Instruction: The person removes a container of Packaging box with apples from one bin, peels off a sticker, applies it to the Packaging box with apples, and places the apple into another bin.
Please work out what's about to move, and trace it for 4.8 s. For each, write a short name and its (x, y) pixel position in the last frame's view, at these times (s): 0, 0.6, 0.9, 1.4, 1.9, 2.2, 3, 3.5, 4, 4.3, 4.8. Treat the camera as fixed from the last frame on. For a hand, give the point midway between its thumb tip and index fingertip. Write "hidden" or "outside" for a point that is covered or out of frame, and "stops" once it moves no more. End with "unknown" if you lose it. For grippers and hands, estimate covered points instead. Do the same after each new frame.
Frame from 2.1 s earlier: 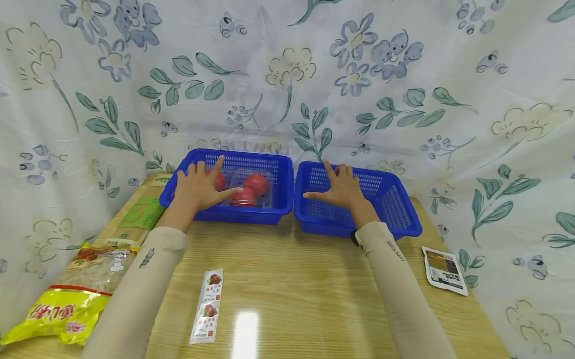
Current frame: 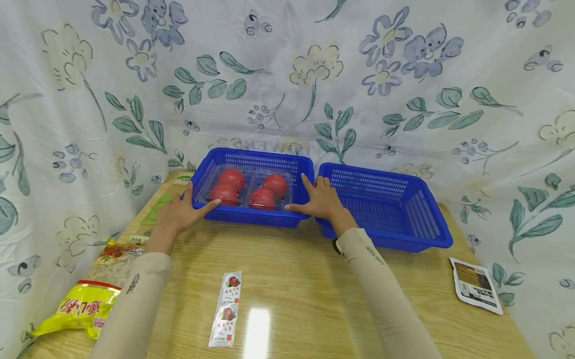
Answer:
right hand: (289, 191) (278, 192) (274, 192) (273, 193) (274, 197) (274, 196) (273, 193) (273, 190) (272, 187) stops

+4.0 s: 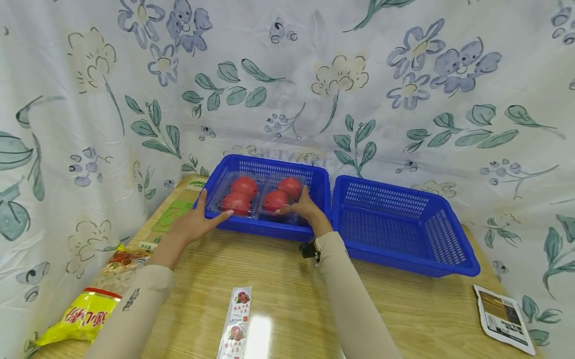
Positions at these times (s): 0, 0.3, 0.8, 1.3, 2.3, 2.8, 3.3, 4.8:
clear plastic box of two red apples: (282, 194) (282, 194) (283, 194) (285, 193) (293, 185) (298, 189) (303, 207) (312, 252)
left hand: (209, 200) (210, 200) (209, 200) (209, 200) (209, 201) (209, 201) (226, 196) (283, 238)
right hand: (287, 197) (287, 195) (288, 195) (290, 193) (301, 186) (309, 189) (315, 204) (333, 238)

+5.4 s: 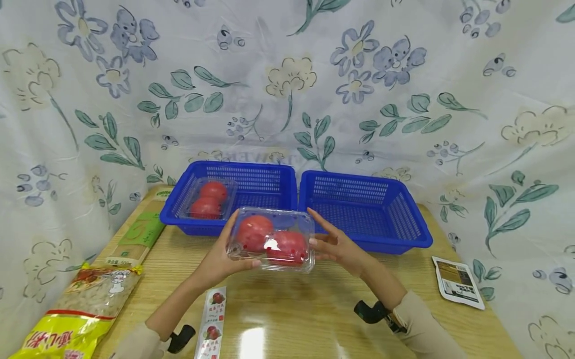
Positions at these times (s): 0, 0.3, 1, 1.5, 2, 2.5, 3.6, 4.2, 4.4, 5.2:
clear plastic box of two red apples: (271, 239) (278, 242) (285, 256) (285, 259) (286, 258) stops
white sticker backing strip: (211, 324) (211, 324) (211, 324) (211, 324) (211, 324) (211, 324) (210, 326) (220, 323) (224, 313) (252, 308)
white fruit label sticker: (216, 303) (216, 303) (216, 303) (216, 303) (216, 303) hidden (215, 302) (215, 301) (217, 292) (251, 282)
left hand: (243, 235) (250, 238) (256, 254) (258, 258) (259, 257) (260, 256) (217, 290) (211, 296) (211, 291) (249, 277)
right hand: (304, 226) (302, 239) (304, 258) (302, 261) (303, 260) (303, 260) (308, 266) (312, 265) (310, 260) (251, 295)

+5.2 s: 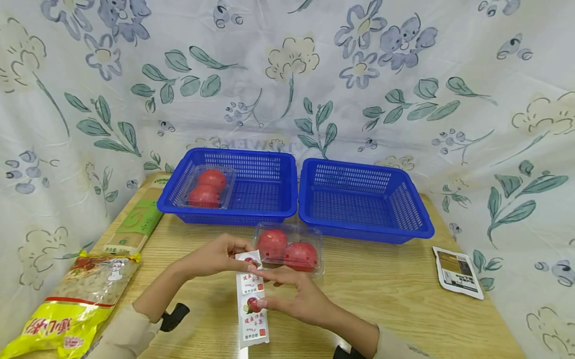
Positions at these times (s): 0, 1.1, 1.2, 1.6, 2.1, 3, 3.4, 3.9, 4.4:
white sticker backing strip: (252, 298) (283, 271) (283, 271) (283, 271) (283, 271) (280, 273) (278, 274) (271, 273) (239, 257)
white fruit label sticker: (250, 273) (287, 248) (287, 248) (287, 247) (285, 248) (278, 250) (283, 248) (289, 245) (296, 233)
left hand: (248, 268) (269, 274) (272, 278) (276, 274) (275, 275) (277, 277) (274, 270) (262, 269) (230, 252)
right hand: (250, 287) (275, 261) (276, 260) (275, 260) (271, 262) (269, 263) (275, 256) (285, 248) (291, 245)

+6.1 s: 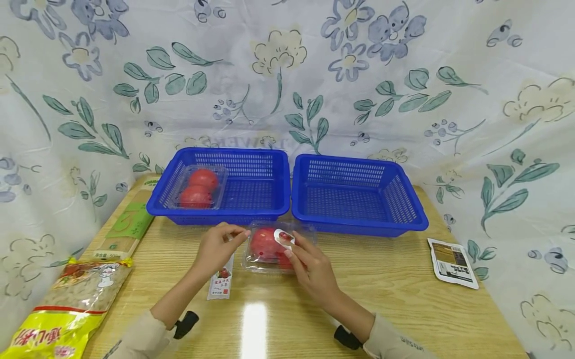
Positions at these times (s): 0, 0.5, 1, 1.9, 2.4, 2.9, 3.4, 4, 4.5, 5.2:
left hand: (242, 235) (277, 237) (272, 235) (274, 230) (277, 231) (276, 232) (277, 233) (275, 231) (273, 236) (273, 245)

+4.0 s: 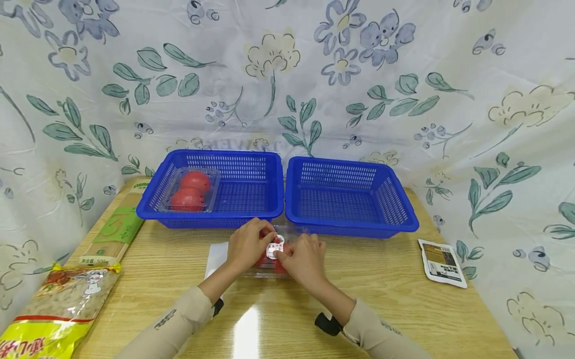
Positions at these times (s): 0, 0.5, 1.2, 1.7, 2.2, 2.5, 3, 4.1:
left hand: (269, 234) (267, 239) (267, 248) (266, 240) (266, 237) (266, 237) (264, 236) (246, 249)
right hand: (275, 260) (269, 247) (270, 248) (272, 248) (275, 256) (277, 271) (280, 270) (297, 245)

